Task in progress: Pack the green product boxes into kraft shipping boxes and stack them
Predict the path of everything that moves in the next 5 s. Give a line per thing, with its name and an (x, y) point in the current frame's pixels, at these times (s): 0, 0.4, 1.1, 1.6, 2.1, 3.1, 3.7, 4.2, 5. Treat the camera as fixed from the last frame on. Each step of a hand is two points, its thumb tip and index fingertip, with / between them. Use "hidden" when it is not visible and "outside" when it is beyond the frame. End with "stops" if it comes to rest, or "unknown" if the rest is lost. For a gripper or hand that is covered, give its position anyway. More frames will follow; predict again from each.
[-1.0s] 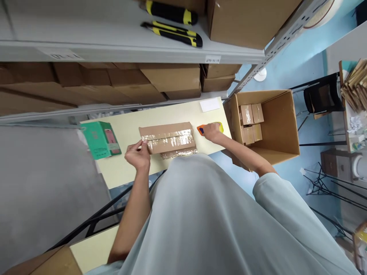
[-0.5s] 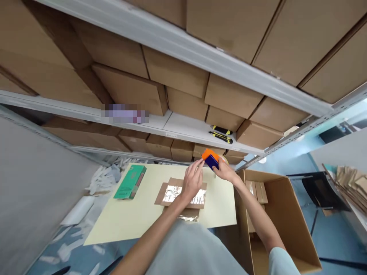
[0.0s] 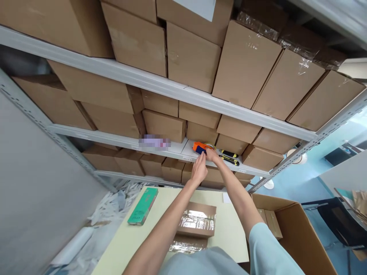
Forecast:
small kraft shipping box: (195, 222) (195, 222) (199, 223) (198, 222) (199, 221) (197, 219) (197, 214) (196, 223) (198, 225)
left hand: (203, 167)/(206, 153) (199, 190)/(200, 178) (198, 218)/(182, 212) (190, 214)/(181, 208) (190, 219)/(185, 211) (174, 228)/(175, 218) (177, 227)/(175, 227) (184, 228)/(183, 219) (182, 229)/(180, 230)
right hand: (204, 155)/(205, 152) (207, 156)/(210, 149) (207, 215)/(218, 210) (215, 212)/(224, 210) (218, 221)/(220, 216) (215, 218)/(218, 216) (212, 230)/(219, 222) (213, 229)/(209, 224) (215, 216)/(214, 209)

